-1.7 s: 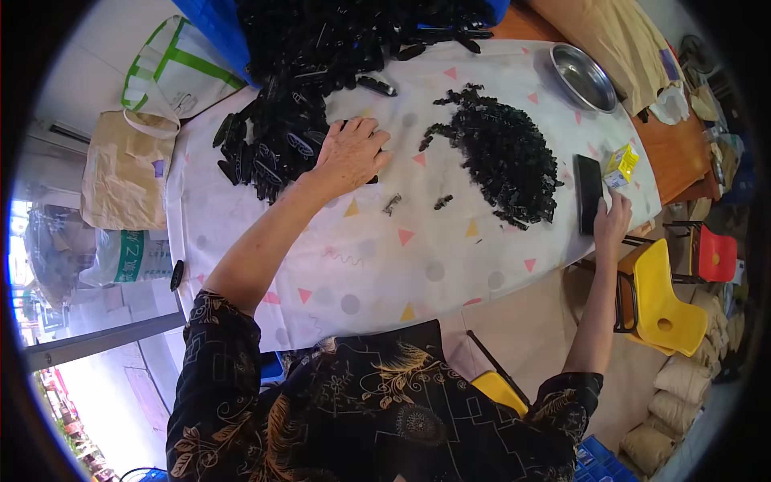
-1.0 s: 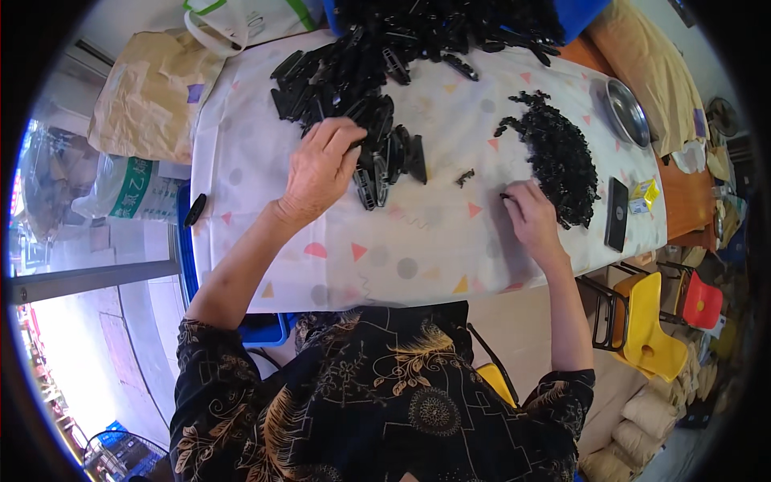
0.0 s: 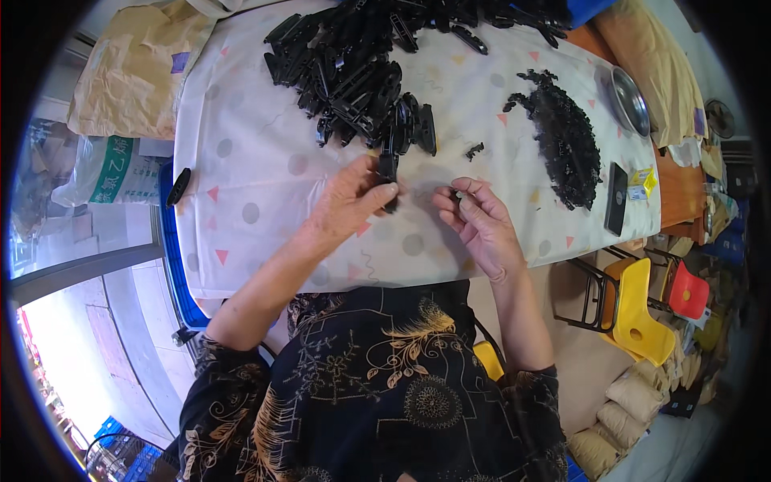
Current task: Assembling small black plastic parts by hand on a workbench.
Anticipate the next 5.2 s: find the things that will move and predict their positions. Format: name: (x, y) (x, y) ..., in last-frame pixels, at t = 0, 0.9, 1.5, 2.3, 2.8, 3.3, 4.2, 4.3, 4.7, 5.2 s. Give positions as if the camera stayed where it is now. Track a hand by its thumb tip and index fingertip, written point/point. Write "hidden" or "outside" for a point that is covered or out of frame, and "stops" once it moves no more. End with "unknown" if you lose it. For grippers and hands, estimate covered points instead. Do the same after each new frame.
black oblong plastic housing: (388, 178) (427, 204) (427, 199) (425, 207) (426, 207) (409, 216) (367, 209) (376, 218) (389, 237) (389, 236)
black oblong plastic housing: hidden (390, 151) (390, 151) (390, 151) (390, 151) (390, 151) (396, 169) (405, 174) (421, 191) (424, 193)
small black plastic clip: (458, 198) (444, 208) hidden hidden hidden hidden hidden hidden hidden hidden
small black plastic clip: (475, 151) (475, 151) (475, 151) (475, 151) (475, 151) (475, 151) (467, 155) (466, 164) (439, 202) hidden
left hand: (392, 185)/(395, 173) (431, 225)/(426, 189) (429, 230)/(422, 184) (423, 235)/(416, 183) (429, 235)/(417, 185) (412, 222)/(418, 189) (400, 184)/(390, 163) (403, 184)/(402, 164) (413, 200)/(421, 175) (416, 207)/(420, 179)
right hand: (466, 197)/(456, 182) (449, 210)/(449, 211) (439, 211)/(438, 210) (437, 216)/(436, 218) (427, 223)/(429, 201) (434, 219)/(435, 198) (468, 159)/(475, 156) (468, 166)/(468, 166) (448, 201)/(444, 204) (439, 201)/(436, 200)

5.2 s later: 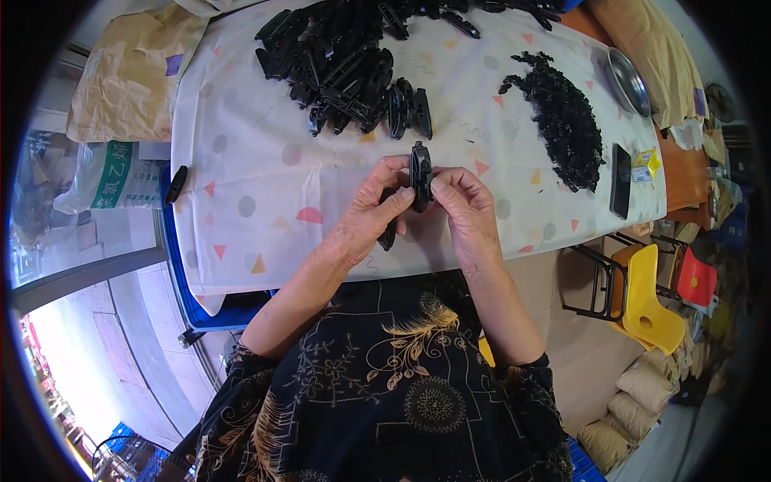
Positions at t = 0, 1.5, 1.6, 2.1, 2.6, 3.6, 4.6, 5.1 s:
black oblong plastic housing: (387, 223) (222, 199) stops
black oblong plastic housing: (420, 177) (260, 172) stops
black oblong plastic housing: hidden hidden hidden (409, 116) (433, 160) (433, 149) (344, 144) (366, 170)
black oblong plastic housing: hidden hidden hidden hidden (357, 135) (357, 135) (362, 136) (358, 150)
small black plastic clip: hidden (511, 97) (509, 100) (483, 161) (444, 178) hidden hidden hidden
left hand: (414, 191)/(417, 163) (400, 126)/(390, 106) (399, 125)/(388, 105) (382, 126)/(392, 117) (431, 191)/(425, 155) (431, 179)/(422, 144) (346, 148)/(349, 119) (337, 161)/(346, 144)
right hand: (437, 184)/(434, 184) (507, 99)/(507, 92) (507, 104)/(506, 97) (487, 166)/(489, 157) (458, 183)/(457, 175) (436, 161)/(433, 133) (519, 82)/(505, 66) (490, 161)/(491, 151)

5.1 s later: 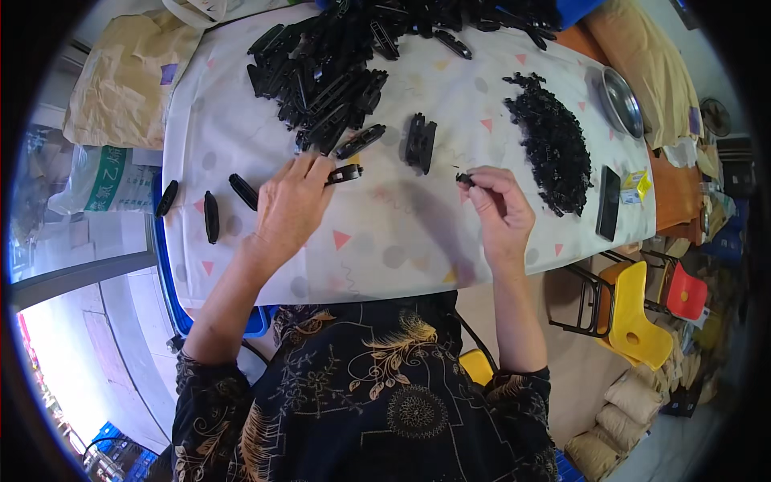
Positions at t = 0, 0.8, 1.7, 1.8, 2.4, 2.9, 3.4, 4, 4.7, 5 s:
black oblong plastic housing: (350, 196) (388, 246) (396, 230) (394, 229) (384, 203) (374, 232) (275, 265) (263, 295) (270, 274) (266, 270)
black oblong plastic housing: (343, 175) (415, 229) (421, 201) (420, 199) (408, 196) (397, 210) (302, 244) (281, 258) (291, 260) (288, 256)
small black plastic clip: (464, 180) (437, 226) (434, 209) hidden hidden hidden hidden hidden hidden hidden
left hand: (322, 185)/(332, 168) (426, 245)/(424, 224) (423, 221)/(417, 184) (420, 212)/(416, 182) (409, 198)/(411, 187) (393, 234)/(385, 202) (285, 255)/(285, 236) (264, 271)/(271, 248) (285, 276)/(285, 257) (283, 275)/(279, 246)
right hand: (474, 189)/(475, 180) (446, 237)/(451, 234) (435, 220)/(438, 213) (433, 221)/(435, 212) (424, 220)/(432, 202) (392, 245)/(394, 224) (326, 279)/(318, 255) (300, 287)/(291, 259) (317, 288)/(296, 255) (309, 286)/(288, 247)

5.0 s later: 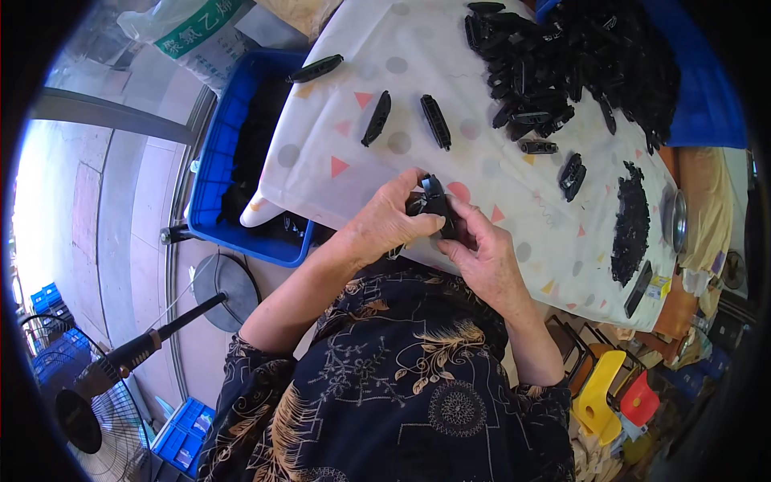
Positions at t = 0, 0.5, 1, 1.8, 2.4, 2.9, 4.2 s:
black oblong plastic housing: (435, 122) (439, 117) (453, 135) hidden hidden hidden hidden
black oblong plastic housing: (314, 69) (314, 69) (355, 91) hidden hidden hidden hidden
black oblong plastic housing: (438, 205) (315, 66) (340, 90) hidden hidden hidden hidden
black oblong plastic housing: (537, 147) (537, 147) (537, 147) (537, 147) (537, 147) (542, 161) (564, 213)
small black plastic clip: hidden hidden hidden hidden hidden (608, 278) (569, 230)
left hand: (440, 221)/(437, 191) (309, 76)/(304, 58) (346, 106)/(337, 92) (261, 116)/(258, 102) (507, 152)/(516, 134) (516, 160)/(527, 150) (556, 208)/(551, 202)
right hand: (445, 244)/(449, 197) (439, 139)/(449, 99) (459, 135)/(450, 116) (293, 133)/(286, 108) (565, 243)/(574, 234) (607, 281)/(615, 278) (567, 238)/(575, 239)

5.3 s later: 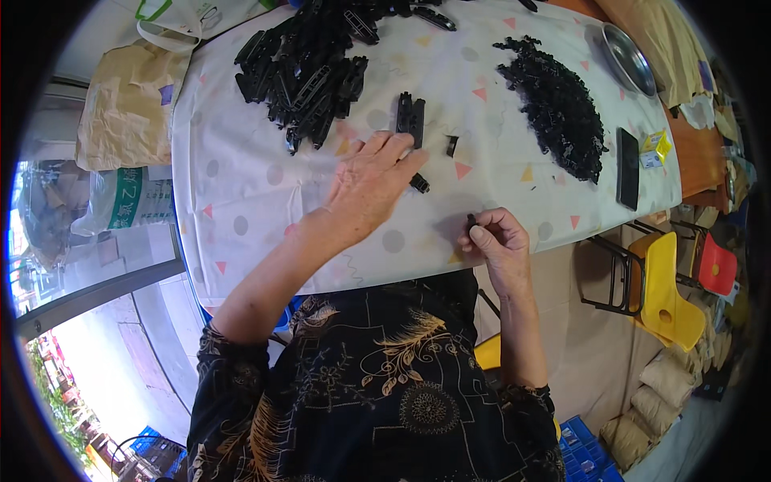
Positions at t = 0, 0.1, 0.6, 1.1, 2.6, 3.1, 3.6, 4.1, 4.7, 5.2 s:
black oblong plastic housing: (416, 181) (416, 180) (406, 200) (395, 204) hidden (357, 187) (348, 202) (344, 220) (358, 223) (390, 219)
black oblong plastic housing: (405, 116) (405, 116) (405, 116) (405, 116) (424, 114) (395, 172) (382, 189) (385, 198) (397, 200) (427, 194)
small black plastic clip: (472, 223) (472, 218) (428, 205) hidden hidden hidden hidden hidden hidden hidden
small black plastic clip: (452, 145) (452, 145) (452, 145) (452, 145) (443, 142) (447, 170) (408, 182) hidden hidden hidden
left hand: (403, 174)/(421, 143) (390, 180)/(414, 157) (407, 206)/(424, 186) (402, 219)/(412, 184) (414, 130)/(401, 114) (404, 187)/(396, 176) (401, 202)/(392, 189) (395, 200)/(398, 194) (404, 204)/(403, 197) (426, 200)/(427, 172)
right hand: (472, 230)/(477, 225) (471, 223)/(475, 220) (435, 209)/(440, 215) (418, 214)/(422, 215) (443, 150)/(450, 141) (430, 178)/(448, 176) (410, 191)/(419, 190) (417, 212)/(410, 203) (421, 206)/(423, 192) (448, 200)/(449, 200)

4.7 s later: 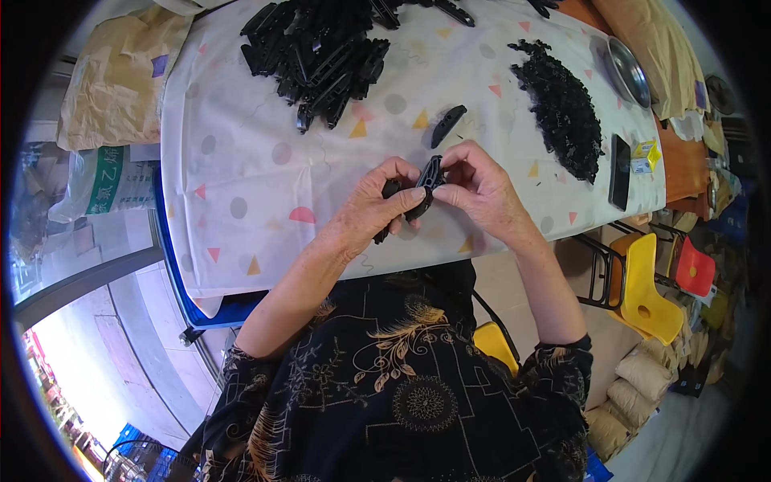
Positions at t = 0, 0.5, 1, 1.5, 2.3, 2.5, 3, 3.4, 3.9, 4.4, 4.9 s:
black oblong plastic housing: (388, 207) (428, 205) (439, 205) (446, 199) (515, 206) (494, 210) (440, 222) (391, 233) stops
black oblong plastic housing: (425, 187) (462, 182) (471, 184) (472, 180) (526, 199) (474, 127) (439, 175) (408, 218) stops
black oblong plastic housing: (448, 125) (448, 125) (448, 125) (448, 125) (448, 125) (448, 125) (431, 105) (429, 140) (429, 178) (420, 186) (420, 178)
small black plastic clip: hidden hidden hidden hidden hidden hidden (548, 163) (506, 169) (447, 182) hidden hidden
left hand: (423, 191)/(419, 184) (446, 189)/(445, 161) (451, 189)/(450, 160) (448, 208)/(448, 162) (484, 211)/(503, 171) (440, 134)/(443, 111) (424, 118)/(418, 104) (423, 148)/(422, 130) (421, 191)/(422, 163) (411, 200)/(414, 169) (417, 203)/(417, 174)
right hand: (438, 194)/(442, 181) (469, 190)/(469, 190) (470, 192)/(469, 197) (459, 194)/(456, 165) (489, 202)/(488, 178) (564, 182)/(576, 172) (547, 168)/(553, 166) (511, 171)/(511, 171) (455, 187)/(458, 189) (437, 200)/(440, 206) (430, 197)/(432, 192)

